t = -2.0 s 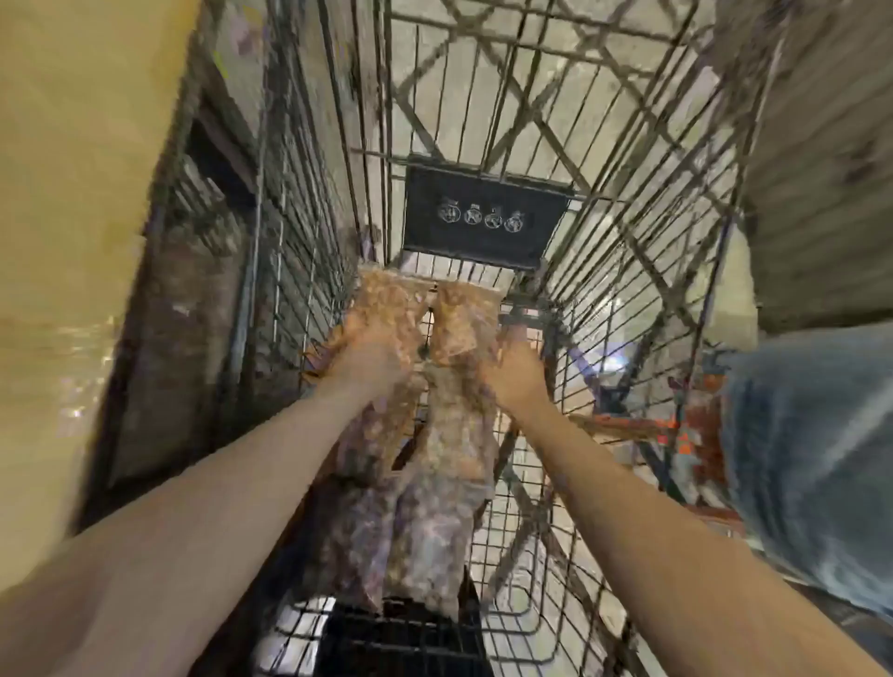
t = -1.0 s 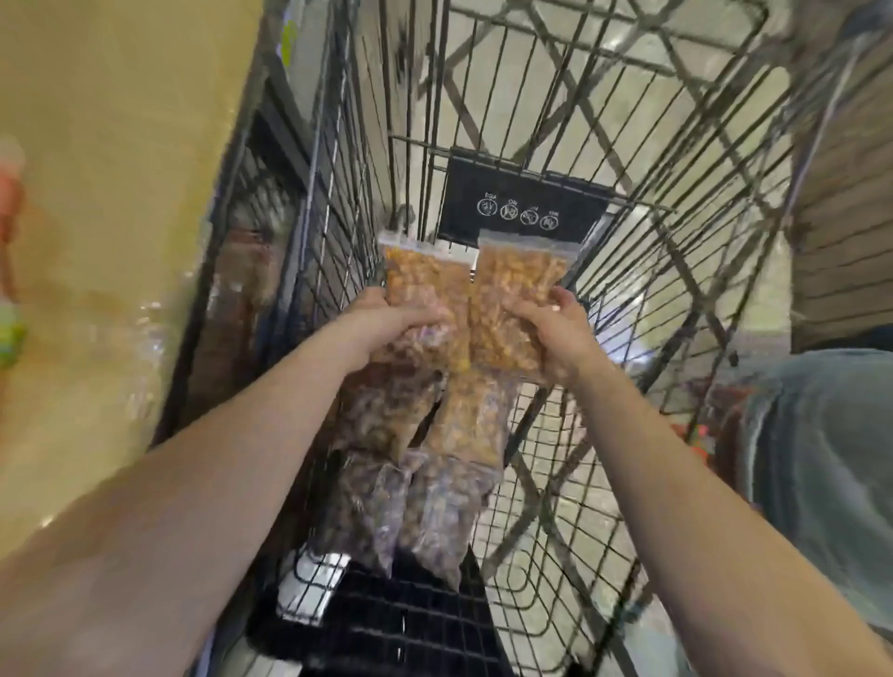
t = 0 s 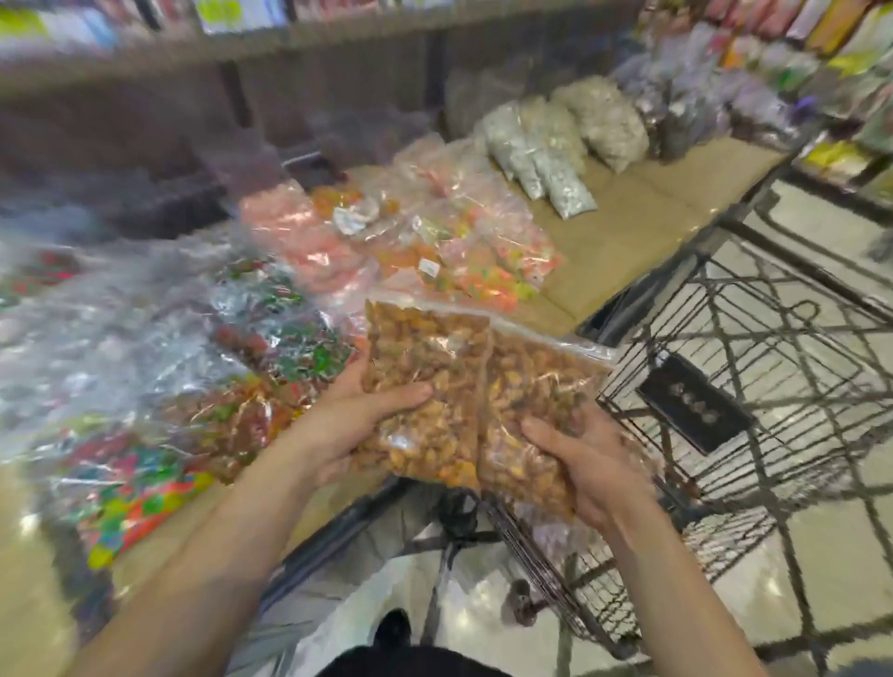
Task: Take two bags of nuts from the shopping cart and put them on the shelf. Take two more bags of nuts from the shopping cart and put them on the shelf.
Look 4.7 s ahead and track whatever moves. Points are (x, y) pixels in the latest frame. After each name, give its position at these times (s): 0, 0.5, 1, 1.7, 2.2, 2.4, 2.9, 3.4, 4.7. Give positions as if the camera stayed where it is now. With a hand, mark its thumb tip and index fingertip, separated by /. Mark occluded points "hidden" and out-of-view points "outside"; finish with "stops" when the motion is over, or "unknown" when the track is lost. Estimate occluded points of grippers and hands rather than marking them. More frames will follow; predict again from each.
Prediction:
clear bag of almonds: (423, 391) outside outside outside outside outside outside stops
clear bag of almonds: (541, 419) outside outside outside outside outside outside outside hidden
left hand: (441, 401)/(421, 364) outside/(38, 657) outside outside outside outside outside outside (464, 573)/(455, 522)
right hand: (516, 433)/(536, 397) (224, 670)/(246, 571) outside outside outside outside outside outside (510, 609)/(553, 559)

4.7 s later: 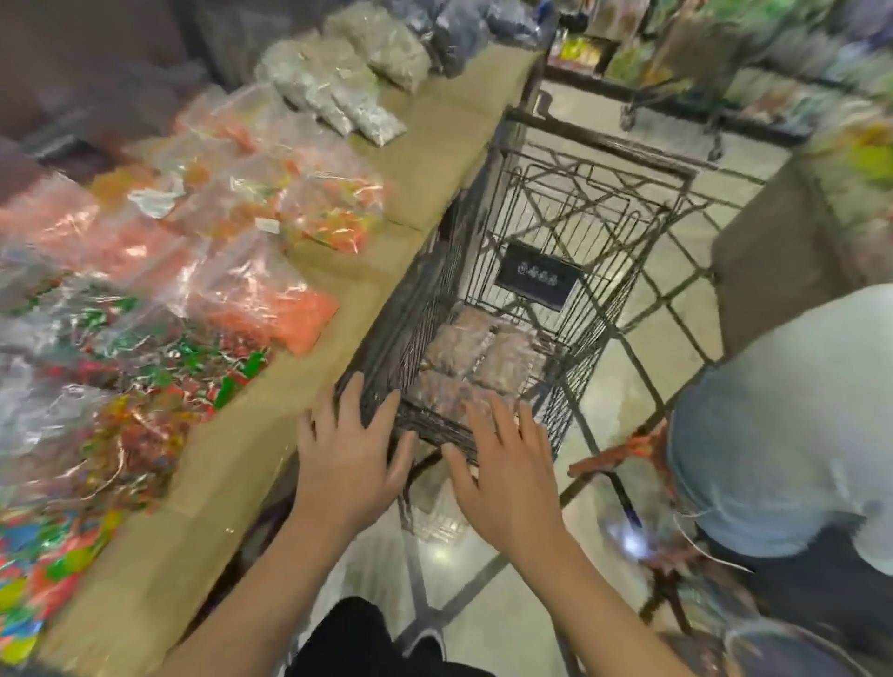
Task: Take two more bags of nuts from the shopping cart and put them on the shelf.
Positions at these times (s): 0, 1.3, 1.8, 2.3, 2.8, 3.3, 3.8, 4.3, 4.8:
clear bag of almonds: (472, 324) (485, 298) (486, 309) (507, 264) (508, 257) (432, 355) outside outside outside
clear bag of almonds with white label: (518, 339) (516, 313) (514, 321) (551, 281) (566, 278) (511, 333) (275, 576) outside outside
left hand: (408, 441)/(386, 416) (486, 316)/(473, 316) (485, 328)/(471, 323) (513, 275)/(500, 284) (512, 268)/(494, 274) (450, 375)/(409, 364) outside outside outside
right hand: (451, 441)/(470, 400) (519, 324)/(532, 328) (507, 334)/(512, 338) (541, 297)/(548, 295) (553, 292)/(553, 286) (498, 357)/(488, 319) (282, 577)/(267, 534) outside outside

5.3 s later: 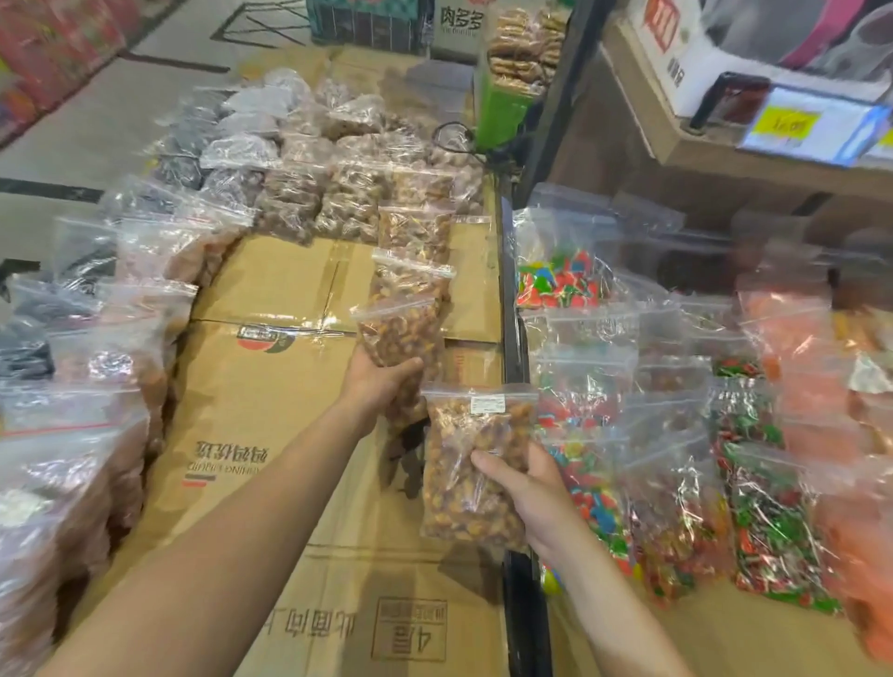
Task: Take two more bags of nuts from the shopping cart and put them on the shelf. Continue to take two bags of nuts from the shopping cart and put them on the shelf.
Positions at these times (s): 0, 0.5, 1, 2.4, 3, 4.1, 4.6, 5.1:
clear bag of almonds with white label: (477, 466) (423, 476) (404, 440) hidden hidden hidden hidden hidden
left hand: (422, 363)/(395, 351) (353, 427)/(322, 383) (303, 531)/(294, 468) outside outside outside outside outside
right hand: (470, 461)/(481, 442) (411, 466)/(442, 443) (399, 455)/(452, 424) outside outside outside outside outside

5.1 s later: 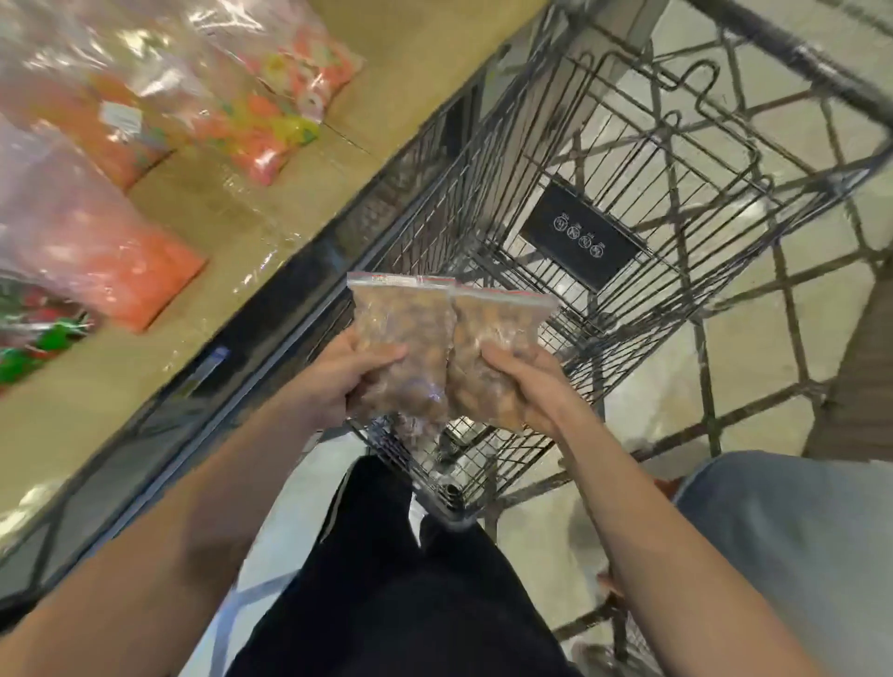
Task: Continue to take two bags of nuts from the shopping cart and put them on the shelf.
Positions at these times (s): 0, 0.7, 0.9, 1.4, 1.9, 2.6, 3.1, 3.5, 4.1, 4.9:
clear bag of round nuts with white label: (400, 349) outside outside outside outside outside outside outside stops
clear bag of round nuts: (494, 356) (40, 673) outside outside outside outside outside outside outside hidden
left hand: (414, 352)/(403, 332) outside outside outside outside outside outside outside outside outside
right hand: (479, 359)/(480, 347) (40, 655)/(76, 575) outside outside outside outside outside outside outside outside

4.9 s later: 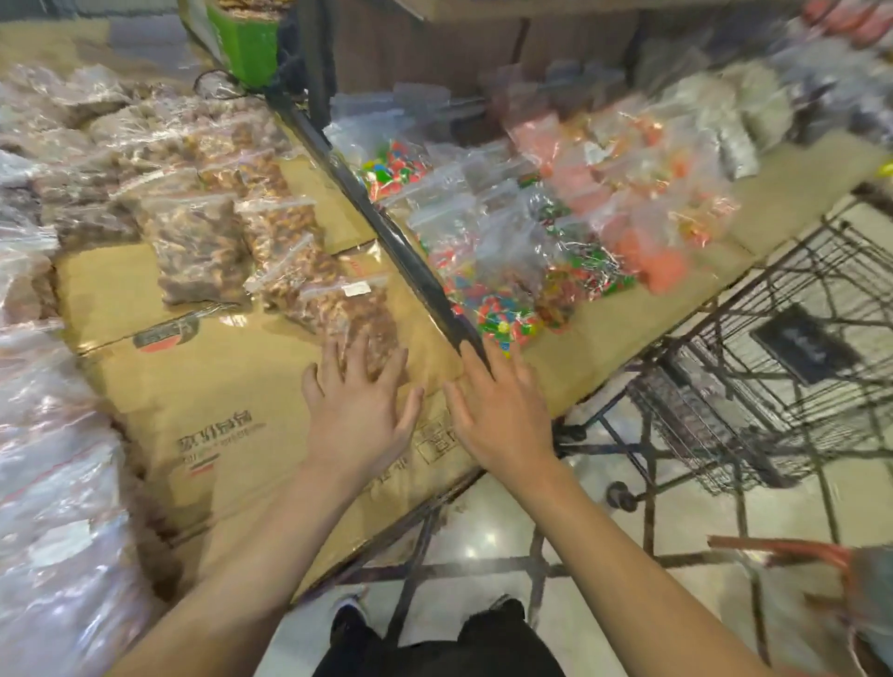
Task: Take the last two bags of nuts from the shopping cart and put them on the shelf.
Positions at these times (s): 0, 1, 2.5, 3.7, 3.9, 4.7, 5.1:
clear bag of round nuts: hidden (836, 375) (705, 372) (819, 275) (773, 271) (536, 418) (399, 426)
clear bag of round nuts: hidden (878, 408) (724, 411) (813, 328) (781, 315) (545, 369) (458, 369)
left hand: (418, 386)/(401, 347) (805, 425)/(776, 398) (700, 373)/(671, 367) (817, 286)/(789, 295) (761, 282)/(751, 279) (544, 405)/(495, 402) (406, 411)/(372, 408)
right hand: (450, 385)/(468, 348) (841, 448)/(840, 441) (722, 398)/(716, 425) (841, 312)/(816, 321) (809, 294)/(783, 300) (583, 370)/(574, 352) (491, 363)/(464, 347)

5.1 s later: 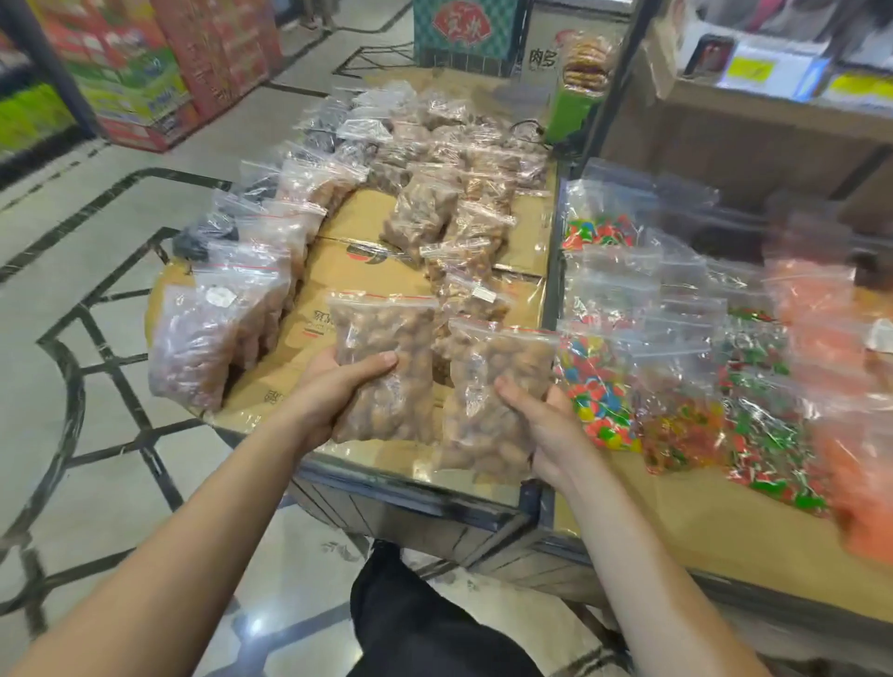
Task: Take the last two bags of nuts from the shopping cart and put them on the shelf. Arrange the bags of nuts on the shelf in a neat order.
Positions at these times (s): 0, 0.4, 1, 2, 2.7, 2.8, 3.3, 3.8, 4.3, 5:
clear bag of round nuts: (384, 367) (375, 293) (391, 245) (373, 233) (373, 233) (373, 233) hidden hidden hidden hidden
clear bag of round nuts: (495, 399) (470, 349) (463, 336) (409, 316) (405, 317) (405, 317) (405, 317) hidden hidden hidden
left hand: (398, 363)/(391, 353) (388, 288)/(388, 283) (405, 245)/(390, 245) (323, 290)/(329, 265) (401, 351)/(421, 326) (424, 377)/(440, 364) (609, 619)/(632, 570) outside outside outside
right hand: (488, 383)/(499, 372) (449, 305)/(465, 307) (435, 278)/(454, 267) (369, 265)/(436, 268) (421, 371)/(462, 367) (449, 402)/(490, 403) (625, 669)/outside outside outside outside

